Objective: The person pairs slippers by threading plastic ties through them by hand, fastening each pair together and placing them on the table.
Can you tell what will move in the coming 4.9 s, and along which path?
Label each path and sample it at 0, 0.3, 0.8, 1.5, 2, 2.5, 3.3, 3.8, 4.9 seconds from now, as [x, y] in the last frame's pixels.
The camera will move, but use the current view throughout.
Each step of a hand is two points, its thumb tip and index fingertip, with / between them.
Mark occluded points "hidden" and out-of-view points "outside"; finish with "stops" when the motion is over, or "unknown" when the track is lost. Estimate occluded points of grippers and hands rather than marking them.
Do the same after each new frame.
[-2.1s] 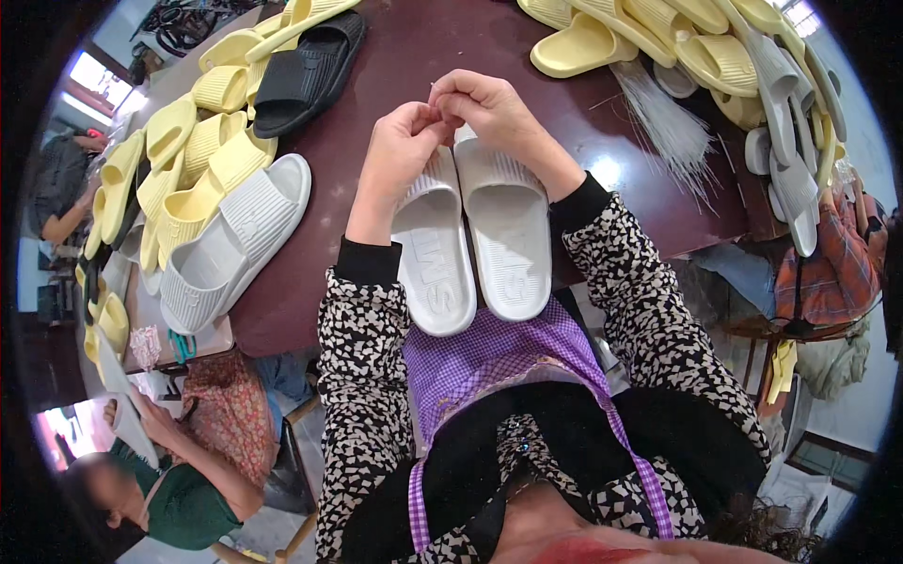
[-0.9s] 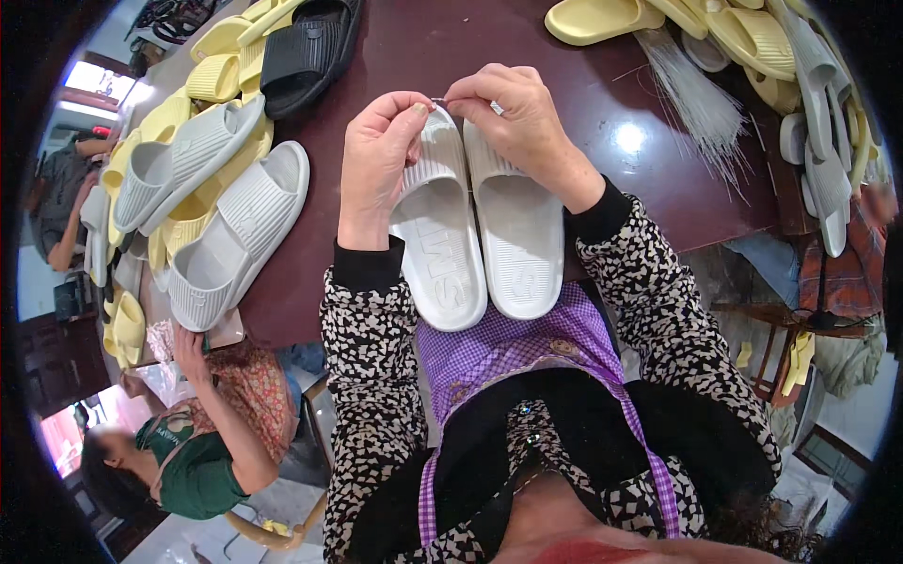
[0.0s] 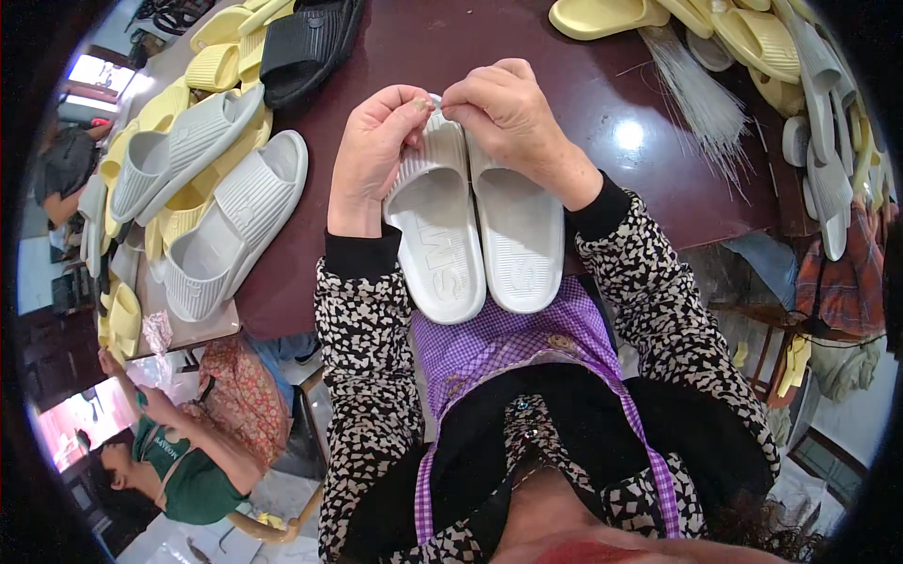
light gray slipper: [435, 219] [435, 219] [435, 219] [435, 219] [445, 188] [516, 193] [740, 134] hidden hidden
light gray slipper: [518, 216] [518, 216] [518, 216] [522, 182] [520, 155] [573, 123] [758, 70] hidden hidden
thin clear plastic tie: [436, 100] [443, 105] [444, 111] [548, 37] [548, 37] [484, 59] hidden hidden hidden
left hand: [423, 103]/[431, 102] [429, 103]/[437, 103] [434, 102]/[441, 103] [341, 82]/[341, 72] [346, 78]/[348, 69] [343, 87]/[343, 78] [350, 89]/[354, 81] [342, 97]/[343, 88] [351, 108]/[353, 101]
right hand: [455, 110]/[451, 106] [457, 108]/[454, 108] [455, 109]/[452, 105] [528, 109]/[529, 103] [464, 179]/[500, 166] [542, 152]/[557, 154] [739, 100]/[752, 103] unknown

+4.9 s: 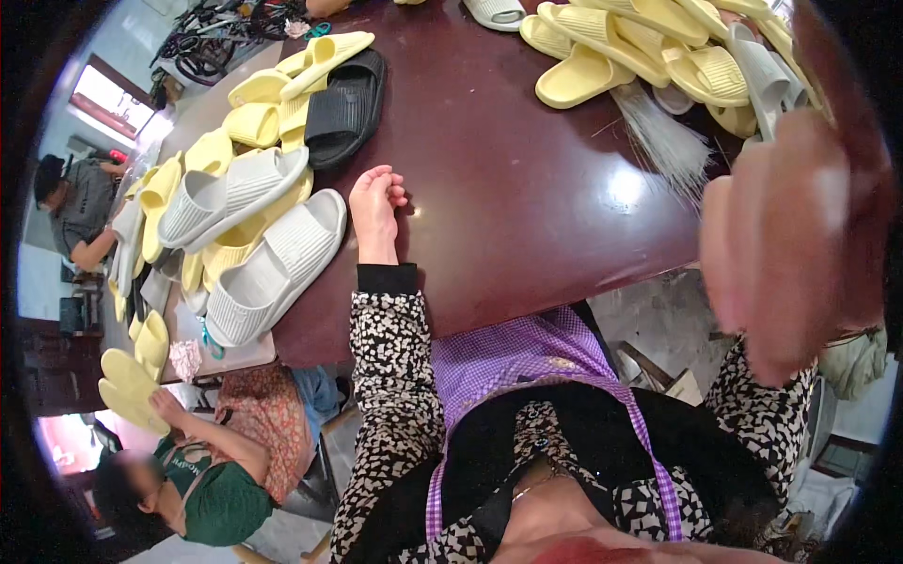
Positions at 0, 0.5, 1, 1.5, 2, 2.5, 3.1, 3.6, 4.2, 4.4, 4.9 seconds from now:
light gray slipper: [296, 250] [296, 250] [296, 250] [328, 220] [475, 184] [563, 187] [579, 191] [643, 206] [560, 180] stops
light gray slipper: [254, 296] [254, 296] [254, 296] [317, 254] [405, 204] [508, 184] [474, 195] [459, 224] [474, 171] [473, 169] [466, 176]
left hand: [389, 172]/[390, 166] [400, 173]/[403, 165] [362, 215]/[365, 208] [301, 241]/[287, 230] [450, 209]/[426, 188] [506, 234]/[498, 203] [463, 249]/[457, 228] [432, 251]/[433, 232] [462, 193]/[455, 185] [489, 181]/[486, 165] [512, 192]/[517, 171]

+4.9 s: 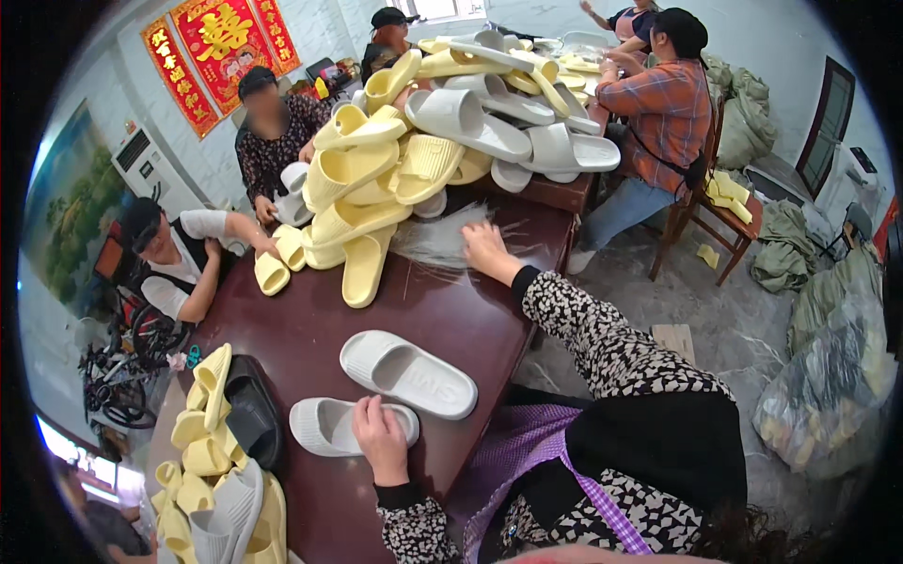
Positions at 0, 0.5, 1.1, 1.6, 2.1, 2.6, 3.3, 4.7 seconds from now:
light gray slipper: [409, 374] [409, 374] [409, 374] [409, 374] [409, 374] [409, 374] [409, 374] [405, 399]
thin clear plastic tie: hidden hidden [427, 270] [438, 256] [421, 287] [448, 394] [430, 387] [399, 395]
left hand: [388, 411]/[378, 397] [379, 402]/[371, 391] [373, 404]/[367, 392] [360, 407]/[357, 395] [398, 383]/[392, 369] [423, 407]/[420, 399] [420, 468]/[416, 468] [378, 440]/[378, 446]
right hand: [465, 246]/[463, 234] [467, 250]/[466, 248] [432, 266]/[432, 262] [448, 250]/[448, 250] [460, 287]/[459, 284] [458, 391]/[452, 390] [447, 377]/[437, 381] [411, 382]/[395, 383]

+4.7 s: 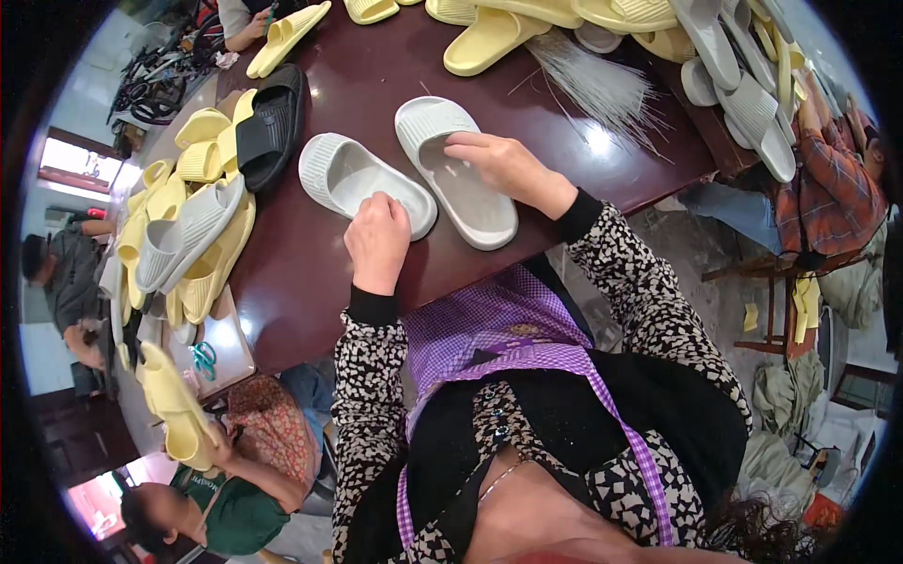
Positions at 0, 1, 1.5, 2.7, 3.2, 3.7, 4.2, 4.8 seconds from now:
light gray slipper: [456, 173] [454, 193] stops
light gray slipper: [367, 185] [369, 198] [366, 198] [375, 203] [400, 226] stops
thin clear plastic tie: [449, 166] [436, 103] [318, 126] [369, 132] [394, 134] stops
left hand: [391, 202]/[386, 209] [371, 173]/[368, 171] [369, 179]/[368, 175] [355, 161]/[347, 145] [391, 145]/[389, 142] [379, 142]/[384, 140] stops
right hand: [470, 161]/[454, 152] [437, 97]/[442, 95] [325, 117]/[323, 116] [373, 124]/[375, 127] [401, 132]/[399, 133] stops

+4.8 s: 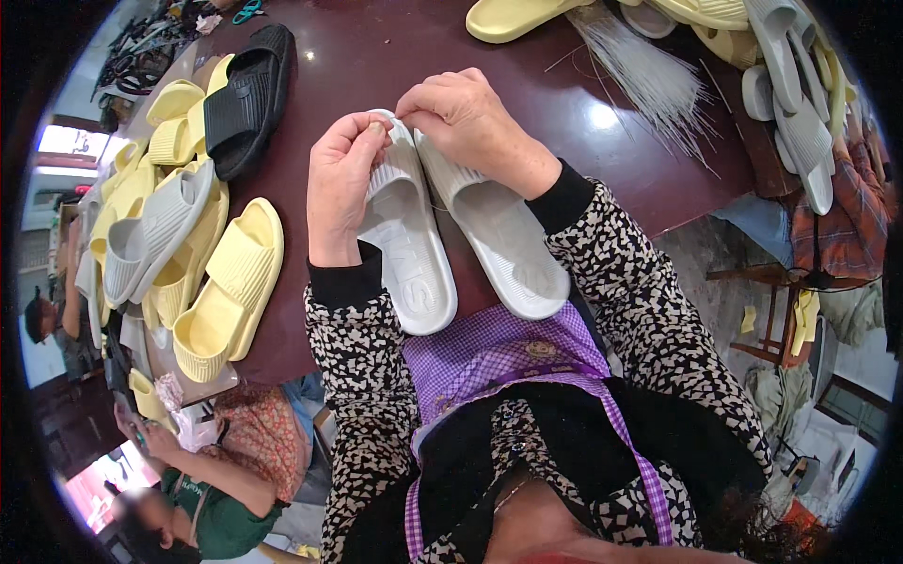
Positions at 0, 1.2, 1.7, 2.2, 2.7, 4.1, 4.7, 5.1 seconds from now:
light gray slipper: [497, 228] [497, 228] [497, 228] [497, 228] [494, 288] [504, 140] outside hidden
light gray slipper: [405, 230] [405, 230] [405, 230] [405, 230] [405, 230] [416, 181] [570, 37] hidden
thin clear plastic tie: [392, 121] [399, 131] [391, 102] [403, 111] hidden [414, 69] hidden hidden
left hand: [378, 125]/[389, 122] [387, 130]/[392, 125] [350, 117]/[357, 103] [299, 140]/[308, 133] [327, 170]/[327, 159] [316, 122]/[319, 116] [321, 125]/[328, 118] [321, 126]/[326, 120]
right hand: [413, 116]/[406, 115] [410, 119]/[407, 123] [413, 98]/[408, 93] [506, 90]/[500, 84] [514, 263]/[514, 244] [449, 147]/[467, 134] outside/[624, 0] unknown

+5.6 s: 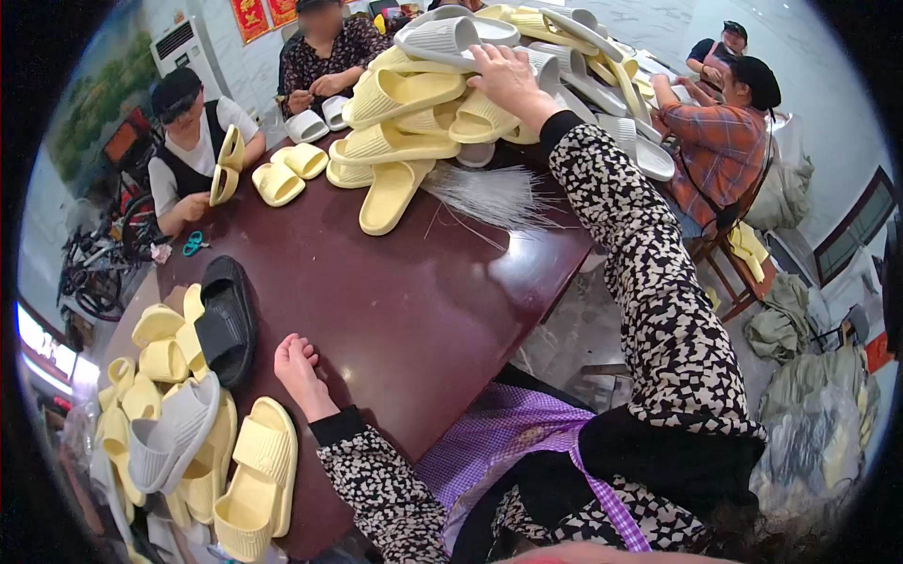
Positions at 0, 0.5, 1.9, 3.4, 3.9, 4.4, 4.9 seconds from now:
yellow slipper: [264, 458] [264, 458] [333, 403] [400, 313] stops
yellow slipper: [250, 508] [250, 508] [291, 450] [368, 336] [362, 329] stops
left hand: [291, 337]/[293, 332] [302, 358]/[300, 352] [277, 470]/[243, 488] [363, 307]/[357, 280] [371, 315]/[369, 296] stops
right hand: [471, 78]/[470, 47] [368, 302]/[352, 279] [359, 350]/[344, 333] [373, 221]/[371, 218] [458, 196]/[459, 193] [458, 208]/[460, 204] [455, 200]/[457, 200]

